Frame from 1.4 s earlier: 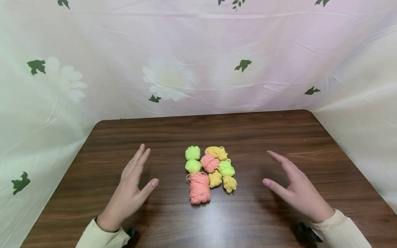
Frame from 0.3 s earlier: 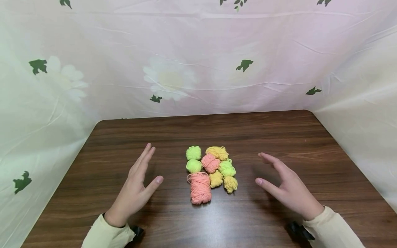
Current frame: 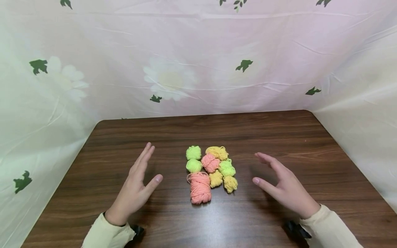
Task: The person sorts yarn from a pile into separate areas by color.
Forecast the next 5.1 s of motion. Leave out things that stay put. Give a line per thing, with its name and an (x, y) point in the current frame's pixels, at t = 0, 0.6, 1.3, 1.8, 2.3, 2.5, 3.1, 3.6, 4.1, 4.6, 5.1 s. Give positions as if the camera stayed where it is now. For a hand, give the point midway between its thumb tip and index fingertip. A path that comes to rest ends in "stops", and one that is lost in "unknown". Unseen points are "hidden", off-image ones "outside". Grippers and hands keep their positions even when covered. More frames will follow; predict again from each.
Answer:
left hand: (159, 162) (165, 160) (173, 159) (179, 159) (184, 160) unknown
right hand: (259, 167) (254, 168) (246, 167) (241, 167) (238, 169) (237, 169) (234, 167) (233, 167) stops

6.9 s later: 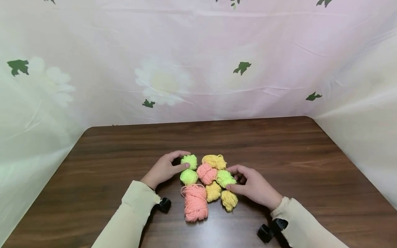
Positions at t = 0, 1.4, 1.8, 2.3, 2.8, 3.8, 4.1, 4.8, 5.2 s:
loose neon green yarn bundle: (226, 179) (229, 176) (231, 174) (232, 171) (234, 169) (237, 166) (237, 166) (239, 164) (241, 162)
right hand: (228, 181) (232, 178) (235, 176) (236, 173) (238, 171) (241, 168) (241, 167) (244, 165) (246, 164)

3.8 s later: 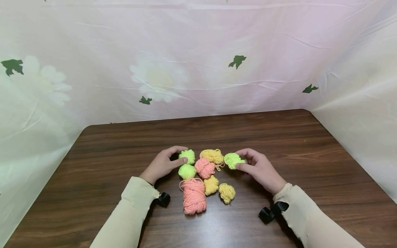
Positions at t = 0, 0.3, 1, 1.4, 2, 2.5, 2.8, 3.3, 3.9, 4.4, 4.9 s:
loose neon green yarn bundle: (234, 161) (234, 160) (236, 158) (238, 157) (242, 154) (244, 152) (246, 151) (248, 150) (250, 149) (252, 148) (254, 146)
right hand: (238, 162) (239, 161) (241, 159) (243, 158) (247, 155) (250, 154) (251, 153) (253, 151) (256, 150) (258, 148) (260, 147)

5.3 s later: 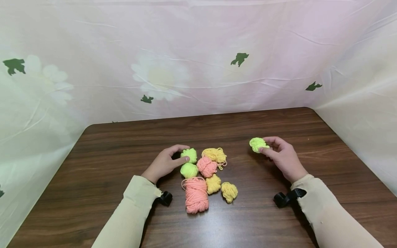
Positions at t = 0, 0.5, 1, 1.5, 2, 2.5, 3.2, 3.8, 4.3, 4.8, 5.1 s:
loose neon green yarn bundle: (259, 145) (260, 143) (262, 142) (265, 142) (269, 142) (271, 142) (269, 144) stops
right hand: (265, 145) (267, 144) (269, 143) (271, 142) (273, 142) (274, 142) (272, 144) (271, 144) (274, 138) (269, 139) (261, 141)

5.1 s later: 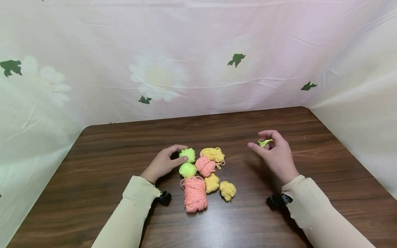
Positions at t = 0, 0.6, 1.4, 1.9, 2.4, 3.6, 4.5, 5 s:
round neon green yarn ball: (187, 170) (187, 170) (187, 170) (187, 170) (187, 170) (178, 175) (181, 174) (182, 175)
right hand: (258, 140) (241, 150) (220, 154) (207, 159) (195, 163) (185, 169) (182, 177) (182, 175)

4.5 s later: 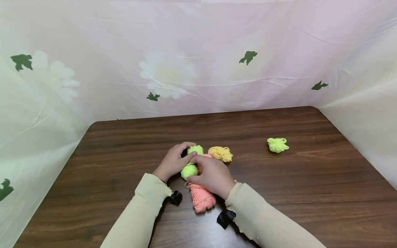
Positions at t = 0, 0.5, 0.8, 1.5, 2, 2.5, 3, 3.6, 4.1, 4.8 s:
round neon green yarn ball: (189, 172) (190, 173) (190, 171) (195, 166) (209, 164) (212, 162) (220, 156) (232, 151) (239, 152) (246, 153)
right hand: (191, 175) (190, 174) (191, 172) (197, 168) (210, 165) (213, 162) (222, 157) (235, 150) (242, 152) (252, 149)

